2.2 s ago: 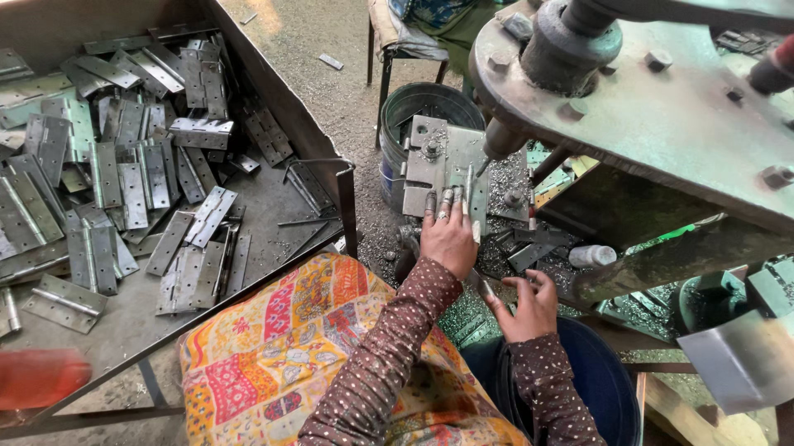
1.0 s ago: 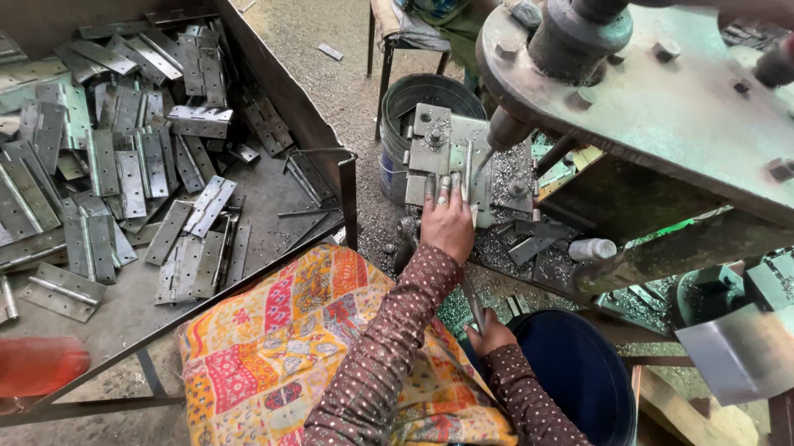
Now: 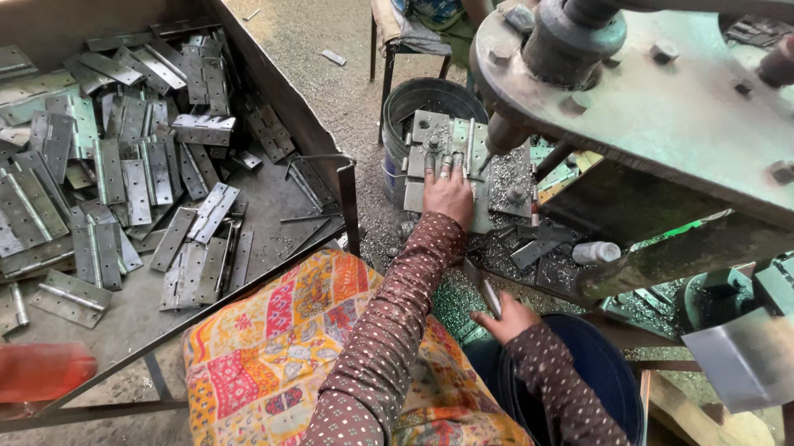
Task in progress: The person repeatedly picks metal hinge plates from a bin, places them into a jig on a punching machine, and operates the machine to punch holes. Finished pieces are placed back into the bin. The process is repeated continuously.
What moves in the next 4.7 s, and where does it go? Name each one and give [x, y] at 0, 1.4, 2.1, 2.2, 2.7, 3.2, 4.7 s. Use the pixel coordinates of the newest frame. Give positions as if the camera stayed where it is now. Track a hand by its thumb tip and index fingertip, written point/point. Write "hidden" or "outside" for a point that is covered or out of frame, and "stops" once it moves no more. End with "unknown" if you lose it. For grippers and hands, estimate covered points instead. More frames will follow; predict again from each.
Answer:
steel hinge plate: [236, 260] [235, 243] [441, 181] [460, 197] [474, 191] [468, 186] [470, 162]
metal machine lever handle: [485, 290] [494, 272] [495, 285] [494, 284] [486, 304] [489, 280] [484, 304]
left hand: [467, 192]/[462, 188] [226, 265]/[212, 259] [459, 208]/[435, 184] [475, 225]/[454, 204] [470, 212]/[462, 198] [464, 216]/[460, 201] [467, 198]/[465, 189]
right hand: [476, 317]/[501, 311] [502, 284]/[523, 265] [492, 293]/[510, 272] [492, 292]/[510, 270] [480, 317]/[503, 293] [480, 306]/[503, 290] [479, 323]/[497, 313]

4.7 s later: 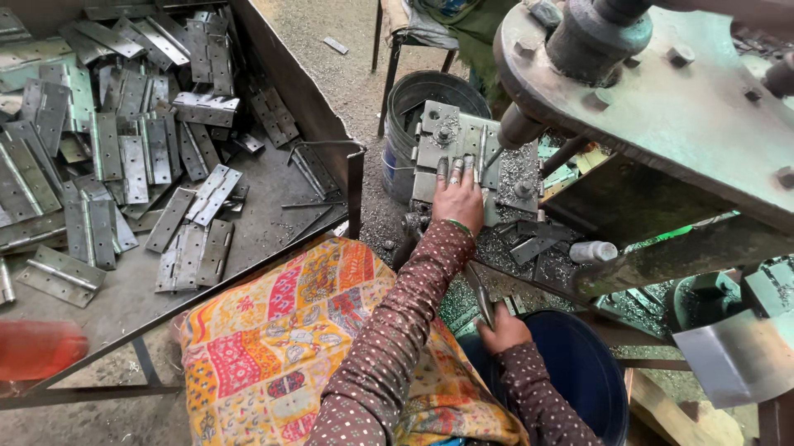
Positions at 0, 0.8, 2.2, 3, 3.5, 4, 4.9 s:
steel hinge plate: [481, 155] [479, 153] [476, 182] [478, 193] [495, 234] [460, 181] [474, 186]
metal machine lever handle: [483, 299] [472, 298] [497, 288] [499, 288] [499, 288] [498, 284] [482, 288]
left hand: [474, 192]/[471, 183] [470, 197]/[464, 191] [452, 240]/[463, 211] [464, 229]/[468, 209] [491, 247]/[483, 243] [475, 199]/[474, 184] [468, 211]/[463, 199]
right hand: [477, 316]/[495, 307] [466, 323]/[482, 314] [513, 276]/[527, 270] [514, 273]/[526, 267] [515, 275]/[529, 267] [511, 277]/[526, 267] [475, 303]/[503, 284]

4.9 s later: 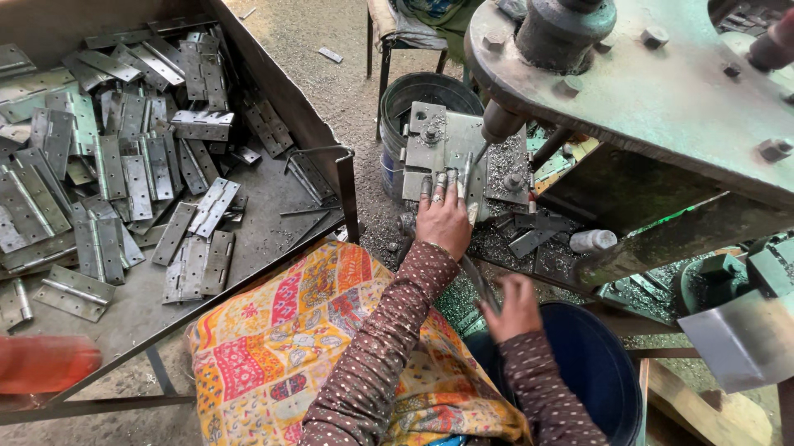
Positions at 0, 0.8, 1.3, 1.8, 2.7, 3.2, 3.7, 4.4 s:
steel hinge plate: [466, 186] [466, 168] [468, 163] [474, 164] [476, 132] stops
steel hinge plate: [210, 264] [210, 264] [210, 264] [210, 264] [210, 264] [219, 255] [241, 240] [478, 188]
metal machine lever handle: [481, 287] [475, 298] [489, 287] [484, 300] [500, 258] [505, 257] [490, 266] [495, 272]
left hand: [461, 211]/[456, 200] [460, 202]/[456, 190] [462, 201]/[458, 192] [466, 206]/[465, 193] [367, 208]/[356, 200] [235, 266]/[227, 252] [249, 253]/[235, 254] [484, 209]/[484, 193]
right hand: [475, 302]/[502, 282] [469, 320]/[487, 312] [478, 306]/[503, 296] [477, 322]/[499, 308] [516, 266]/[532, 256] [522, 264]/[540, 256] [504, 272]/[514, 260] [503, 280]/[514, 270]

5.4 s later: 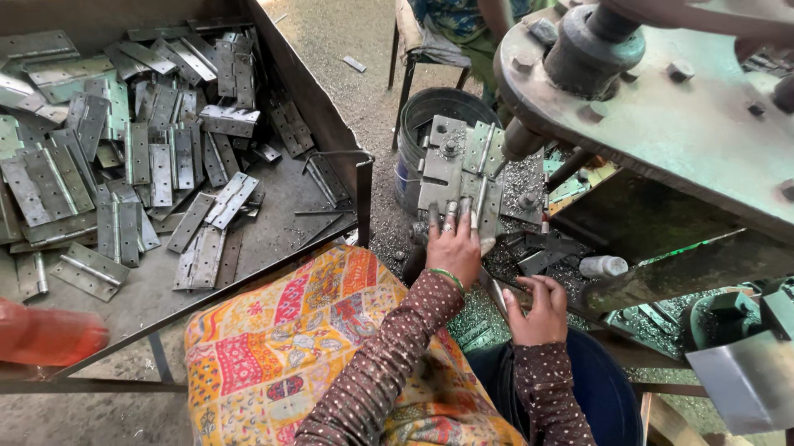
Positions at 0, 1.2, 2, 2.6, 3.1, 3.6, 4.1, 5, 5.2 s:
steel hinge plate: [480, 207] [476, 179] [481, 164] [484, 152] [475, 204] [488, 194] [461, 193] [480, 192] [480, 198]
metal machine lever handle: [498, 294] [482, 313] [481, 312] [481, 312] [492, 292] [503, 300] [503, 300] [482, 310] [487, 311]
left hand: [473, 236]/[469, 219] [476, 214]/[471, 208] [478, 208]/[472, 201] [474, 194]/[470, 187] [479, 248]/[464, 233] [514, 210]/[505, 197] [464, 214]/[437, 185] [473, 225]/[469, 214] [475, 218]/[471, 206]
right hand: [507, 294]/[519, 284] [476, 330]/[495, 321] [474, 335]/[492, 327] [473, 336]/[491, 331] [500, 288]/[521, 276] [519, 283]/[552, 269] [517, 284]/[537, 274] [472, 332]/[490, 320] [476, 333]/[502, 310]

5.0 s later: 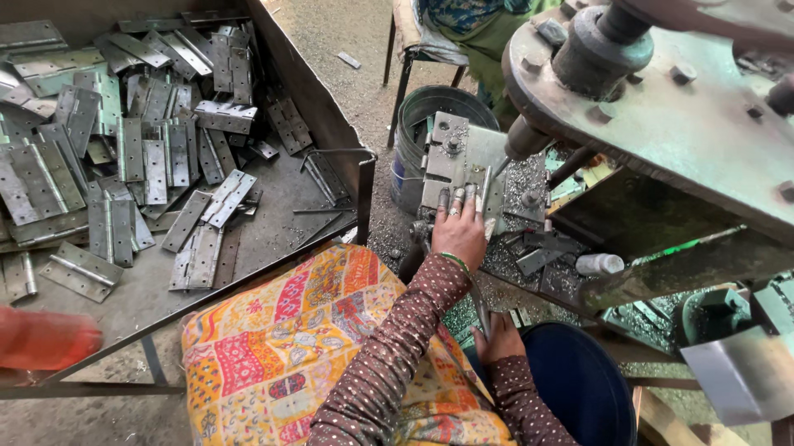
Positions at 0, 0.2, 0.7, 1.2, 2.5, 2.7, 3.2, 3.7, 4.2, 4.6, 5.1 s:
steel hinge plate: [484, 195] [484, 200] [487, 182] [489, 168] [493, 146] stops
steel hinge plate: [228, 198] [228, 198] [228, 198] [228, 198] [228, 198] [228, 198] [221, 244] [279, 220] [483, 193] [490, 194] [490, 189]
metal machine lever handle: [481, 311] [486, 312] [483, 315] [488, 302] [505, 283] [510, 277] [518, 280] [492, 274] [505, 284] [505, 283] [487, 308]
left hand: [476, 227]/[472, 216] [478, 220]/[474, 208] [479, 218]/[476, 203] [484, 211]/[477, 201] [313, 228]/[298, 217] [235, 249]/[216, 242] [228, 260]/[222, 250] [268, 226]/[254, 216] [475, 216]/[468, 193] [487, 221]/[482, 208] [487, 212]/[484, 199]
right hand: [471, 333]/[488, 321] [474, 334]/[501, 311] [473, 338]/[490, 327] [481, 328]/[502, 312] [517, 288]/[534, 280] [524, 280]/[540, 277] [529, 278]/[545, 274] [506, 290]/[517, 279] [506, 292]/[518, 285] [504, 290]/[515, 282] [479, 324]/[496, 319]

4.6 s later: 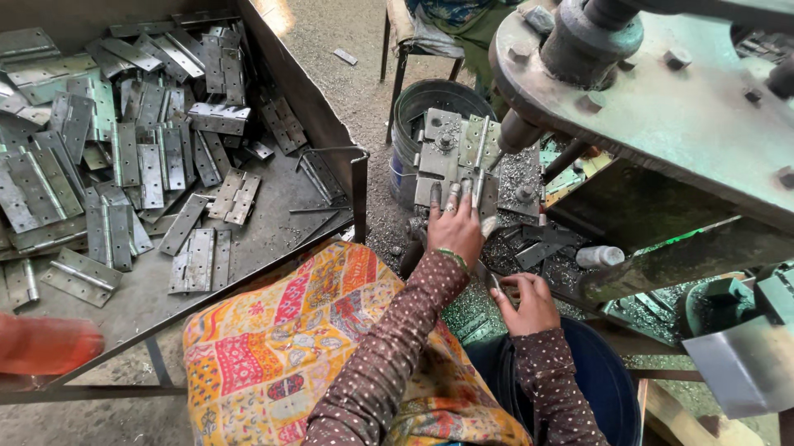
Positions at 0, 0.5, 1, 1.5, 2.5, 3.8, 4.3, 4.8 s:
steel hinge plate: [478, 193] [478, 188] [474, 180] [475, 184] [480, 157] [480, 221] [440, 201] [451, 201]
metal machine lever handle: [494, 284] [480, 308] [492, 293] [487, 308] [479, 311] [503, 299] stops
left hand: [475, 221]/[469, 208] [475, 212]/[472, 198] [471, 209]/[465, 197] [477, 218]/[465, 212] [472, 197]/[468, 191] [473, 250]/[469, 239] [508, 196]/[500, 189] [450, 220]/[428, 198]
right hand: [493, 291]/[505, 283] [472, 325]/[490, 319] [481, 313]/[506, 301] [477, 327]/[502, 308] [475, 336]/[494, 332] [514, 283]/[534, 274] [522, 281]/[551, 274] [520, 282]/[542, 275]

